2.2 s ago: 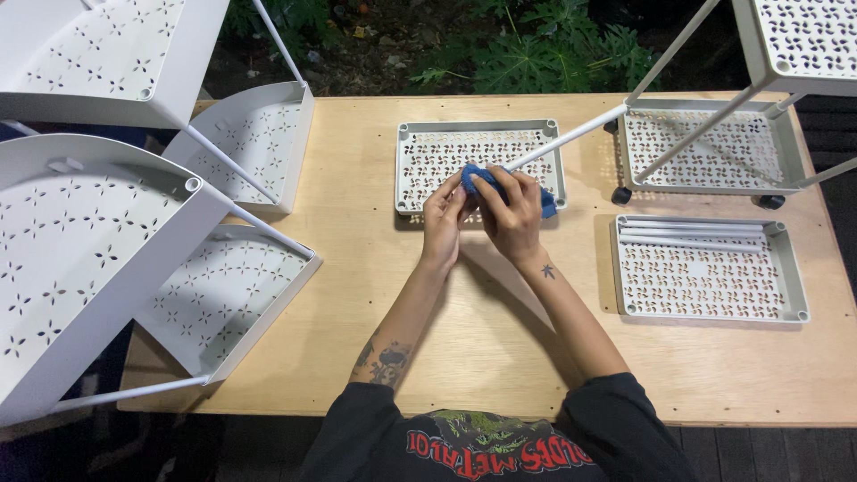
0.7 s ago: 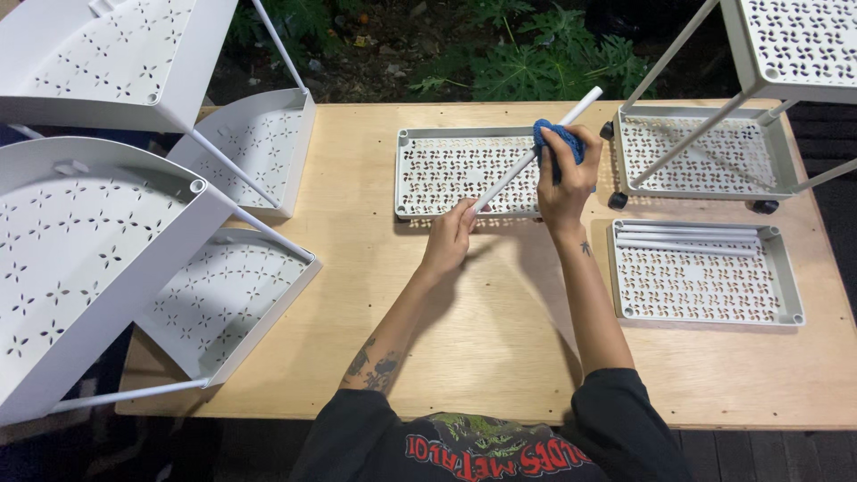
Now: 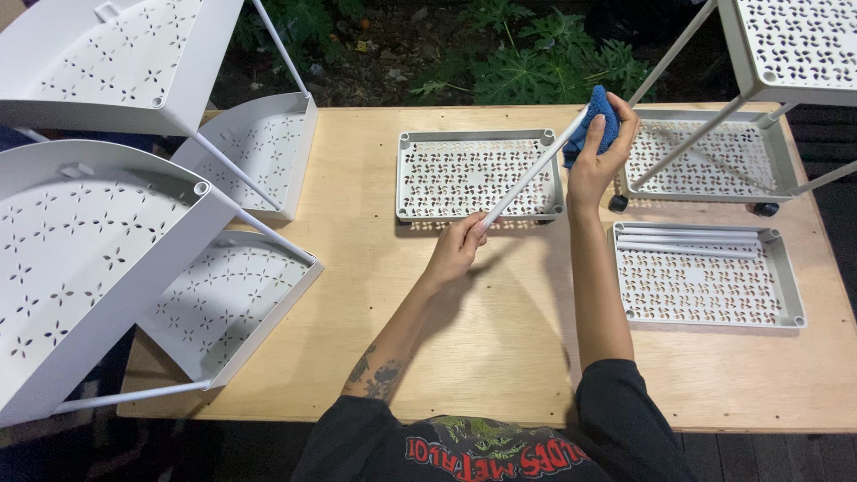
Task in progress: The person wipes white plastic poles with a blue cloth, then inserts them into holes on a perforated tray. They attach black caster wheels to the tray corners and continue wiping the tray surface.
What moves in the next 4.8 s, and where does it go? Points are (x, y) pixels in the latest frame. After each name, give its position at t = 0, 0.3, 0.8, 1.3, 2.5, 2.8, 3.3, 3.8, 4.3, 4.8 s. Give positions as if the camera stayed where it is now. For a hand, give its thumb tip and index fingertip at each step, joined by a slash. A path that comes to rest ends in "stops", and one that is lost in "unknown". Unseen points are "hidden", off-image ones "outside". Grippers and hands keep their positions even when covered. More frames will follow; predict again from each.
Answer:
white plastic pole: (538, 162) (519, 145) (533, 149) (526, 142) (520, 168) (487, 154) (472, 194) (492, 185) (516, 170) (516, 184)
blue cloth: (593, 129) (515, 177) (533, 161) (523, 160) (530, 146) (491, 181) (501, 201) (541, 180) (526, 170) (506, 189)
left hand: (483, 223)/(495, 219) (482, 211)/(491, 207) (495, 225)/(510, 229) (494, 223)/(504, 228) (508, 244)/(505, 240) (492, 231)/(491, 228) (418, 170)/(421, 178) (437, 194)/(441, 186) (445, 186)/(453, 182) (456, 188)/(459, 180)
right hand: (598, 114)/(607, 98) (524, 158)/(513, 157) (557, 127)/(533, 125) (532, 126)/(519, 129) (525, 119)/(528, 127) (478, 163)/(487, 164) (472, 207)/(476, 192) (507, 185)/(510, 160) (492, 174)/(496, 158) (478, 192)/(480, 175)

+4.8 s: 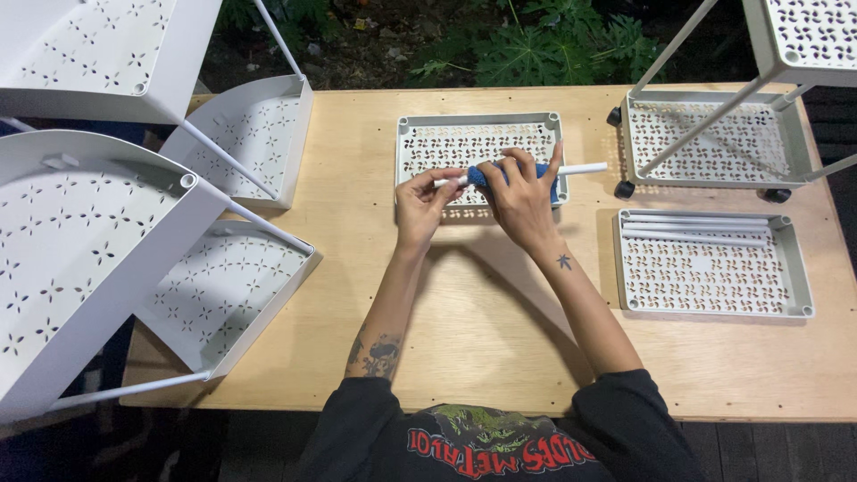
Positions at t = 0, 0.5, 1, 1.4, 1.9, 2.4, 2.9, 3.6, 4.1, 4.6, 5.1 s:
white plastic pole: (520, 174) (477, 178) (447, 188) (441, 174) (632, 209) (699, 233) (690, 219) (692, 240) stops
blue cloth: (509, 179) (541, 178) (532, 201) (476, 258) stops
white perforated rectangular tray: (479, 161) (479, 161) (479, 161) (479, 161) (479, 161) (479, 161) (479, 161) (479, 161) (477, 150) (482, 129) (472, 162)
black caster wheel with stem: hidden hidden hidden hidden hidden hidden hidden hidden hidden (389, 112) (392, 182)
black caster wheel: hidden hidden hidden hidden hidden hidden hidden hidden hidden (591, 100) (562, 186)
black caster wheel: hidden hidden hidden hidden hidden hidden hidden hidden hidden (559, 96) (547, 116)
left hand: (457, 178)/(460, 169) (411, 170)/(418, 169) (381, 182)/(385, 179) (373, 179)/(378, 175) (559, 197)/(566, 193) (635, 237)/(632, 229) (630, 229)/(630, 216) (382, 126)/(378, 119) (388, 119)/(390, 123) (390, 138)/(394, 129) (419, 205)/(394, 169)
right hand: (480, 182)/(482, 164) (522, 184)/(525, 167) (524, 180)/(524, 179) (490, 256)/(486, 221) (717, 222)/(719, 211) (771, 236)/(778, 227) (761, 223)/(783, 211) (577, 148)/(583, 133) (568, 113)/(558, 123) (579, 121)/(584, 117) (542, 207)/(547, 187)

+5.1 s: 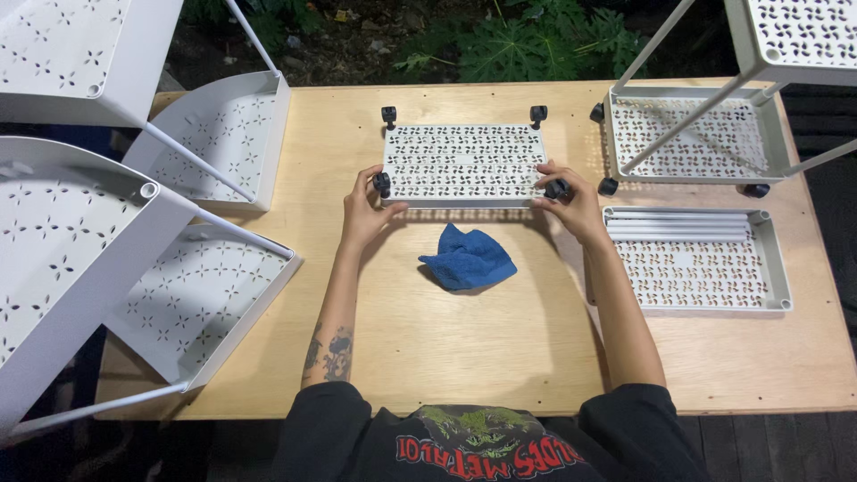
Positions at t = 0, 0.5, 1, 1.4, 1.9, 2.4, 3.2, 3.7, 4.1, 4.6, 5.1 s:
black caster wheel with stem: (382, 182) (387, 197) (378, 193) (371, 189) (361, 185) (345, 196) hidden hidden hidden hidden (346, 203)
black caster wheel: (388, 114) (386, 118) (386, 118) (386, 118) (386, 118) (386, 118) hidden hidden (362, 139) (338, 185) (336, 191)
black caster wheel: (556, 189) (540, 196) (540, 196) (540, 196) (540, 196) (540, 196) (540, 196) (540, 196) (540, 196) (536, 197) (532, 198)
left hand: (409, 205)/(383, 168) (394, 206)/(387, 188) (397, 219)/(393, 203) (397, 223)/(387, 207) (375, 185)/(363, 181) (355, 203)/(348, 186) (405, 145)/(400, 121) (410, 155)/(397, 130) (367, 141)/(367, 131) (353, 186)/(343, 178) (444, 217)/(425, 161)
right hand: (533, 206)/(538, 187) (514, 226)/(519, 187) (491, 229)/(480, 182) (489, 234)/(481, 181) (488, 235)/(480, 182) (484, 231)/(480, 178) (486, 238)/(482, 183) (487, 236)/(483, 181) (484, 236)/(482, 182) (488, 236)/(480, 183) (529, 218)/(538, 199)

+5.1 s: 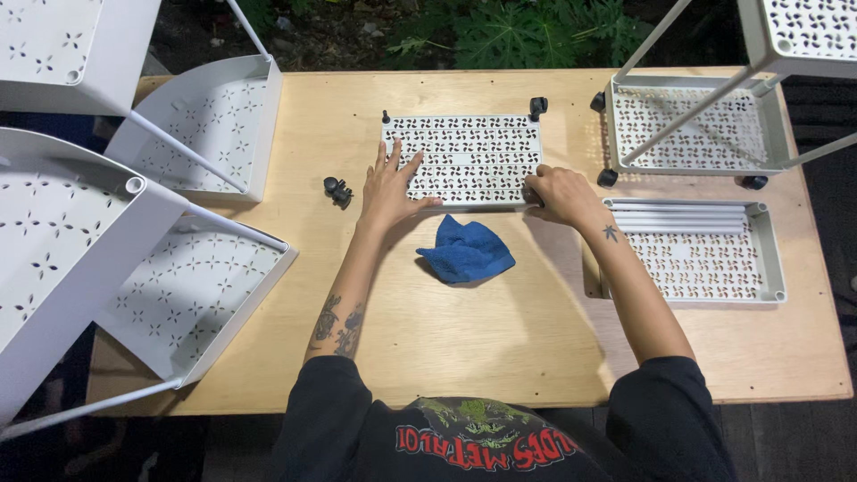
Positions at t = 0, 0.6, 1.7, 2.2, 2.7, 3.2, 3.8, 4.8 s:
black caster wheel: (534, 193) (530, 195) (557, 177) (436, 174) (325, 190) (325, 205) (325, 220) (325, 220)
black caster wheel: (538, 104) (538, 104) (538, 104) (538, 104) (538, 104) (538, 104) (535, 109) (398, 156)
left hand: (443, 211)/(423, 153) (441, 210)/(421, 154) (443, 209)/(424, 152) (430, 173)/(432, 167) (334, 185)/(322, 187) (339, 175)/(314, 178) (472, 209)/(457, 153) (376, 195)/(352, 170)
right hand: (529, 211)/(538, 192) (531, 203)/(525, 185) (545, 180)/(537, 169) (436, 190)/(425, 141) (433, 200)/(429, 140) (546, 130)/(547, 92) (533, 132)/(542, 112) (396, 173)/(390, 152)

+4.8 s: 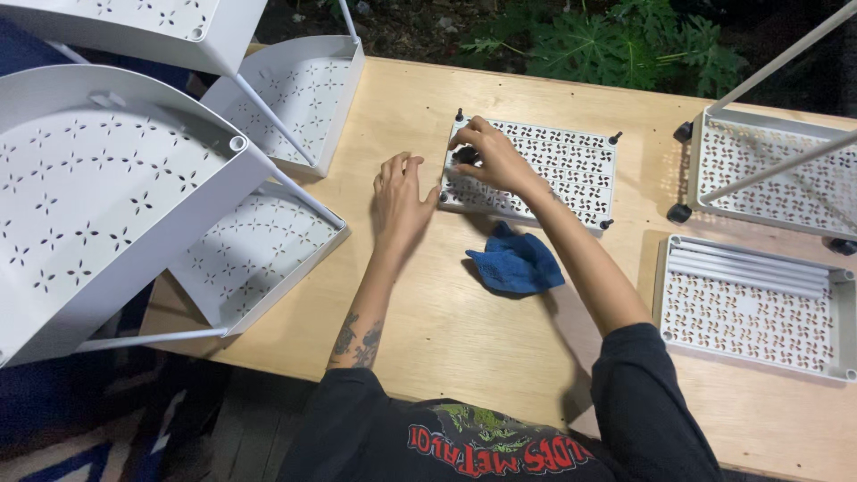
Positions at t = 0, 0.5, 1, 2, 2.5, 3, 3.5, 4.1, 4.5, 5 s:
blue cloth: (516, 262) (516, 262) (516, 262) (516, 262) (509, 224) (494, 173) (573, 138) (475, 184) (513, 132) (534, 190)
black caster wheel: (466, 155) (407, 177) stops
left hand: (437, 190)/(419, 162) (403, 195)/(389, 164) (442, 128)/(426, 122) (459, 149)/(445, 134) (456, 138)/(458, 118) stops
right hand: (461, 172)/(459, 150) (410, 189)/(409, 161) (622, 160)/(629, 168) (611, 185)/(612, 186) (519, 241)/(517, 225) (478, 184)/(482, 150) (568, 149)/(572, 130) (472, 203)/(467, 185) (510, 141)/(508, 121) (534, 212)/(536, 192)

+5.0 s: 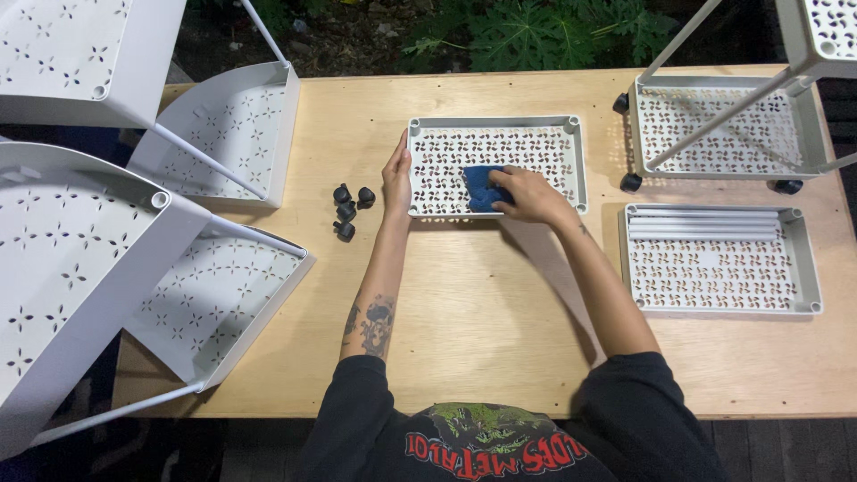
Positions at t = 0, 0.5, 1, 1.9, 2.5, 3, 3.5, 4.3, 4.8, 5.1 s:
blue cloth: (489, 189) (433, 150) (428, 148) (524, 180) (422, 166) (426, 173) (524, 132) (546, 154) (424, 156) (424, 170)
right hand: (494, 210)/(493, 190) (429, 169)/(421, 152) (424, 163)/(422, 142) (525, 197)/(527, 184) (428, 184)/(419, 163) (427, 192)/(420, 176) (515, 138)/(521, 128) (536, 167)/(548, 148) (419, 172)/(423, 156) (417, 184)/(420, 165)

